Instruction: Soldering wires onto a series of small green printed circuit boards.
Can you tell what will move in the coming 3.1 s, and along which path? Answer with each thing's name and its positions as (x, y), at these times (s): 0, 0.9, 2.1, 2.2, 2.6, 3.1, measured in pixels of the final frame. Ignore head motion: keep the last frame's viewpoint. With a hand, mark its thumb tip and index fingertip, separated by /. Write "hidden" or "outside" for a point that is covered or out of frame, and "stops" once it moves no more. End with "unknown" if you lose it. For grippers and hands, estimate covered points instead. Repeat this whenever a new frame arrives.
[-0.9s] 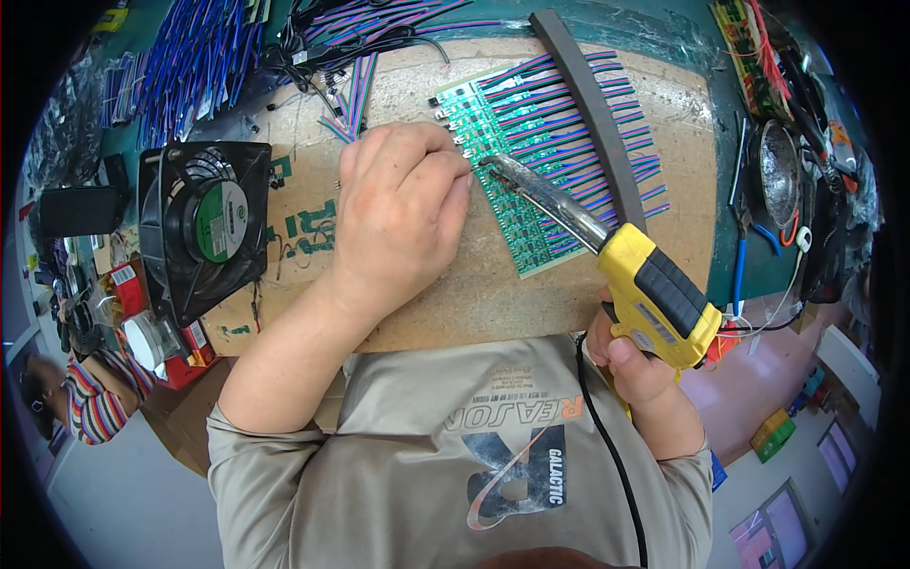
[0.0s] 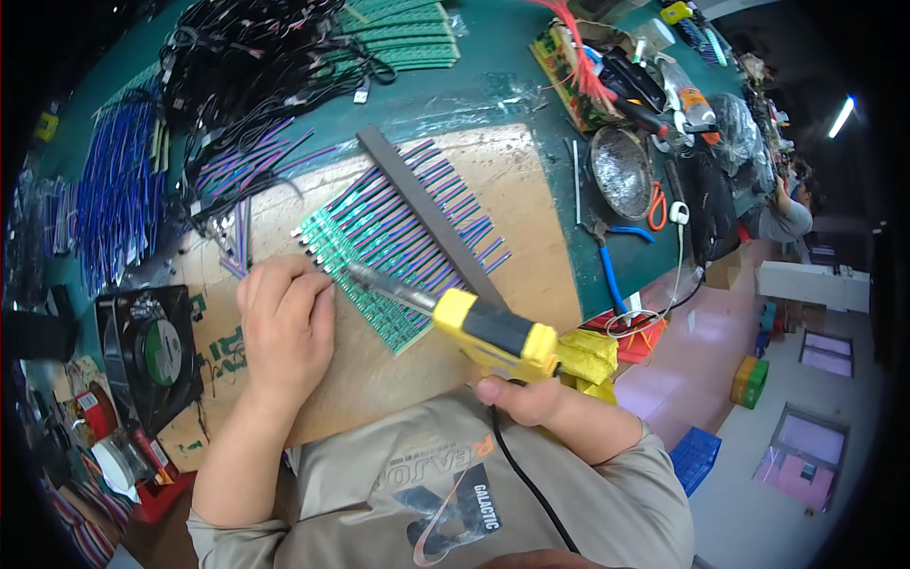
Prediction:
yellow soldering gun: (483, 329) (508, 324) (528, 308) (530, 308) (531, 311) (512, 316)
small black component with metal legs: hidden hidden (272, 325) (283, 324) (321, 342) hidden
left hand: (324, 290)/(322, 283) (329, 288)/(328, 280) (264, 335)/(259, 325) (270, 335)/(266, 324) (321, 361)/(312, 352) (443, 400)/(442, 389)
right hand: (476, 390)/(470, 345) (487, 387)/(479, 346) (512, 370)/(484, 315) (514, 371)/(484, 316) (499, 379)/(484, 313) (461, 385)/(459, 316)

